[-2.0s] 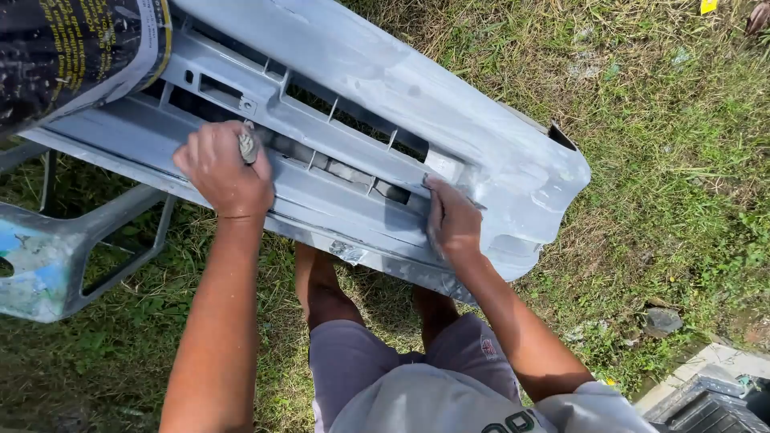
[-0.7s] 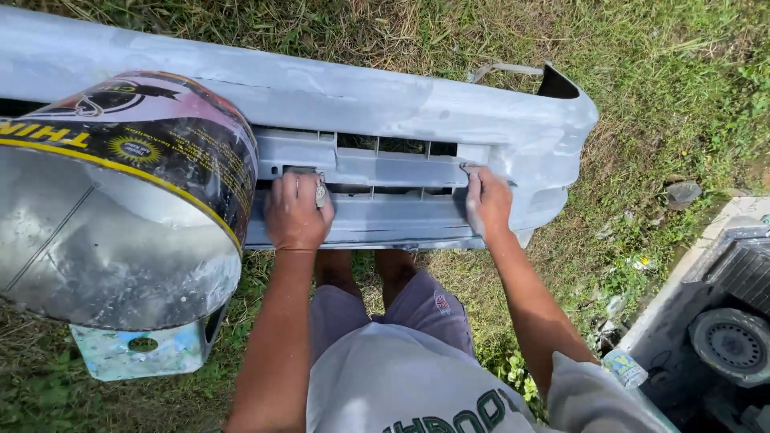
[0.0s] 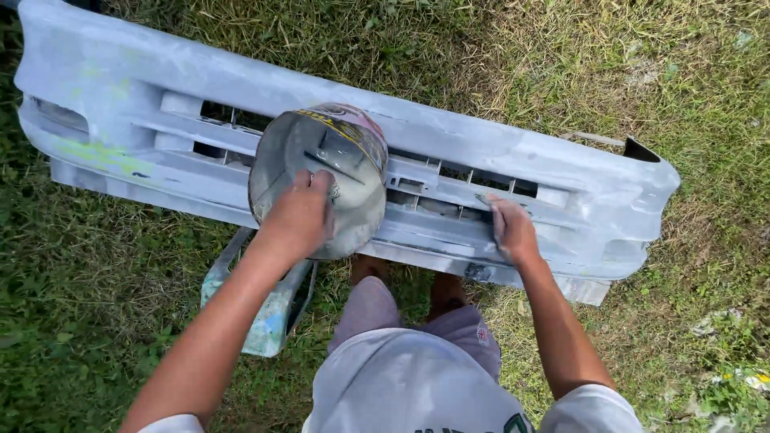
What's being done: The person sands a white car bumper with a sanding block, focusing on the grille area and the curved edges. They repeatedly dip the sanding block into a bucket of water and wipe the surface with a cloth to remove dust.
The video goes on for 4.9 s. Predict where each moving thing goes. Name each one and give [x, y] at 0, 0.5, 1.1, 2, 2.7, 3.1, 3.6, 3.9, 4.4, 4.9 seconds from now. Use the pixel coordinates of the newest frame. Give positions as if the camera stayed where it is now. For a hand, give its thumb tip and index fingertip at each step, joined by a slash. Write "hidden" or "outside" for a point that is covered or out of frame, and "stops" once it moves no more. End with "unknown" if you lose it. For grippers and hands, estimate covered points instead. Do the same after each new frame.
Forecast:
dark gray sanding pad: [499, 203] [523, 196] [570, 225] [545, 215] [536, 207] [493, 197] [526, 198] [467, 196] [465, 187] [480, 190]
crumpled beige cloth: [331, 192] [330, 224] [546, 197] [440, 167] [439, 165] [440, 165] [436, 164] [435, 166] [430, 147] [432, 155]
left hand: [321, 207]/[327, 184] [340, 209]/[333, 209] [534, 214]/[536, 205] [441, 172]/[444, 161] [442, 168]/[440, 160] [441, 166]/[440, 159] [440, 168]/[438, 159] [441, 167]/[436, 161] [435, 149]/[434, 148] [436, 156]/[434, 150]
right hand: [490, 204]/[488, 209] [530, 197]/[528, 199] [546, 226]/[545, 210] [531, 214]/[524, 210] [531, 207]/[521, 197] [488, 205]/[478, 197] [522, 205]/[514, 201] [454, 203]/[449, 195] [450, 192]/[445, 187] [467, 197]/[459, 195]

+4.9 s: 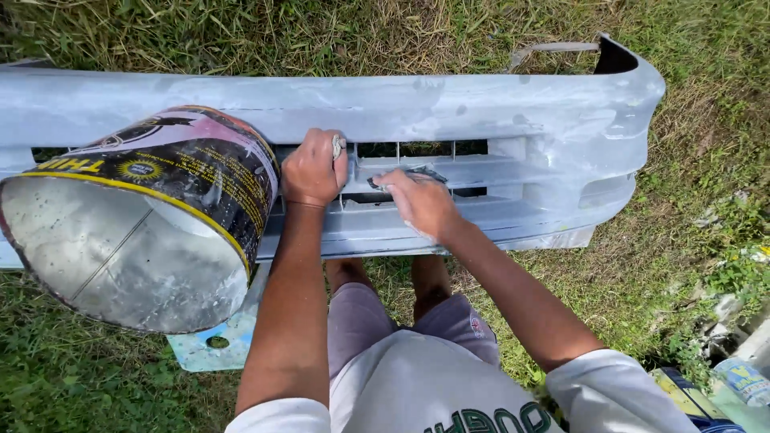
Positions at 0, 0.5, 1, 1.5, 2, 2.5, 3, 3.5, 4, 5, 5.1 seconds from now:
dark gray sanding pad: [407, 177] [398, 185] [401, 182] [410, 184] [409, 185] [380, 181] [384, 181] [404, 189] [390, 184] [366, 184] [365, 182]
crumpled beige cloth: [337, 146] [341, 149] [343, 146] [345, 145] [340, 144] [338, 140] [336, 143] [333, 142] [329, 146] [314, 148] [312, 145]
left hand: [342, 146]/[338, 139] [345, 148]/[337, 140] [348, 150]/[337, 136] [351, 150]/[341, 136] [343, 145]/[335, 138] [342, 143]/[331, 136] [342, 147]/[331, 140] [339, 148]/[330, 139] [334, 151]/[328, 145] [318, 151]/[319, 149] [318, 150]/[319, 146]
right hand: [392, 190]/[384, 187] [365, 187]/[367, 183] [375, 179]/[377, 178] [386, 205]/[379, 200] [402, 203]/[386, 197] [375, 200]/[359, 193] [386, 196]/[369, 195] [414, 207]/[392, 194] [404, 215]/[372, 203] [377, 208]/[355, 194] [373, 202]/[345, 194]

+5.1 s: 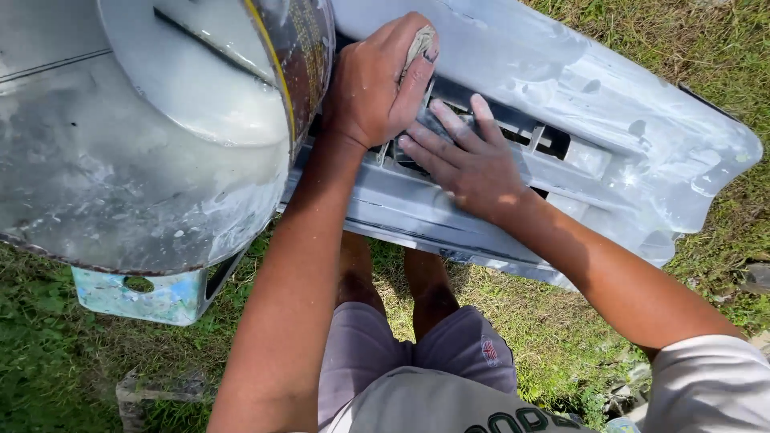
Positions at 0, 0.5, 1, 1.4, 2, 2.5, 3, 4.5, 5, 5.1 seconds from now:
dark gray sanding pad: [436, 140] [438, 132] [470, 136] [461, 140] [402, 90] [440, 90] [569, 192] [561, 398] [690, 200] [665, 196]
crumpled beige cloth: [420, 47] [421, 53] [433, 45] [420, 53] [345, 157] [367, 162] [372, 174] [199, 319] [709, 124] [691, 107]
left hand: [429, 57]/[425, 55] [434, 58]/[432, 62] [440, 52]/[438, 53] [430, 59]/[437, 48] [355, 156]/[349, 123] [316, 150]/[318, 141] [378, 186]/[373, 164] [271, 381]/[291, 316] [685, 152]/[729, 114] [659, 138]/[702, 100]
right hand: [433, 170]/[405, 146] [428, 157]/[401, 150] [457, 152]/[435, 148] [450, 165]/[431, 153] [400, 112]/[393, 97] [428, 118]/[417, 100] [573, 207]/[552, 195] [577, 406]/[574, 387] [676, 215]/[681, 194] [642, 204]/[653, 182]

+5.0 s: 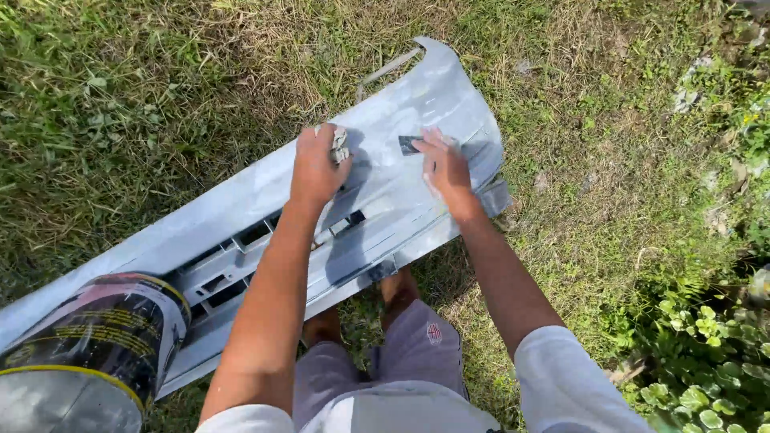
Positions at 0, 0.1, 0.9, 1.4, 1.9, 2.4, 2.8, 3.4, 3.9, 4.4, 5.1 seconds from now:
dark gray sanding pad: [423, 146] [422, 150] [413, 145] [432, 162] [406, 185] [426, 191] [416, 201] [418, 200] [424, 208] [412, 210] [433, 200]
crumpled beige cloth: [338, 146] [339, 136] [345, 132] [345, 147] [352, 217] [354, 210] [362, 203] stops
left hand: [350, 161]/[338, 135] [349, 156]/[336, 131] [361, 146]/[340, 126] [353, 150]/[350, 133] [359, 217]/[349, 210] [365, 211]/[351, 206] [371, 203]/[357, 211] stops
right hand: [427, 159]/[415, 148] [417, 165]/[405, 152] [406, 165]/[391, 162] [440, 170]/[425, 164] [422, 229]/[395, 206] [442, 231]/[413, 200] [435, 232]/[404, 211] [435, 228]/[406, 211] [432, 229]/[408, 213] [419, 232]/[402, 216] [448, 222]/[419, 204]

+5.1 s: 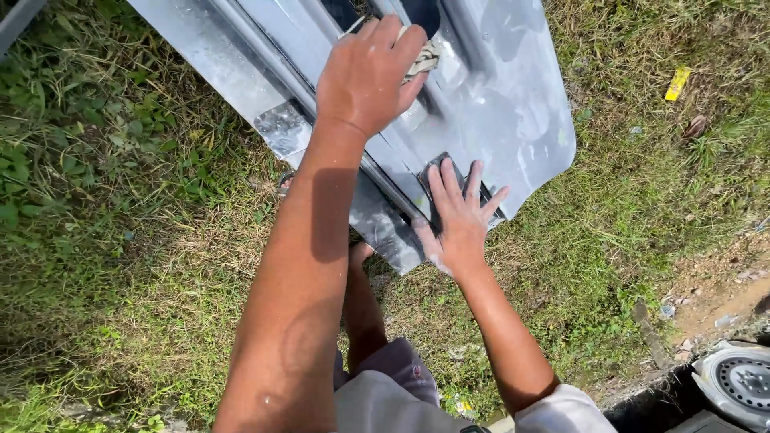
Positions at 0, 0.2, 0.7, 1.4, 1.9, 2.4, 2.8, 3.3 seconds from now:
dark gray sanding pad: [443, 183] [437, 138] [449, 167] [448, 148] [467, 174] [474, 119] [481, 120] [479, 138]
crumpled beige cloth: [421, 59] [425, 53] [427, 64] [423, 65] [419, 66] [411, 62] [421, 60] [427, 74]
left hand: [420, 77]/[410, 50] [421, 73]/[413, 51] [426, 77]/[415, 51] [427, 78]/[417, 56] [416, 80]/[410, 49] [415, 78]/[407, 53] [420, 68]/[414, 44] [432, 79]/[417, 65]
right hand: [413, 211]/[431, 164] [398, 176]/[418, 129] [412, 198]/[432, 146] [411, 191]/[451, 141] [426, 176]/[478, 137] [452, 149]/[474, 104] [462, 144]/[475, 96] [456, 167]/[463, 107]

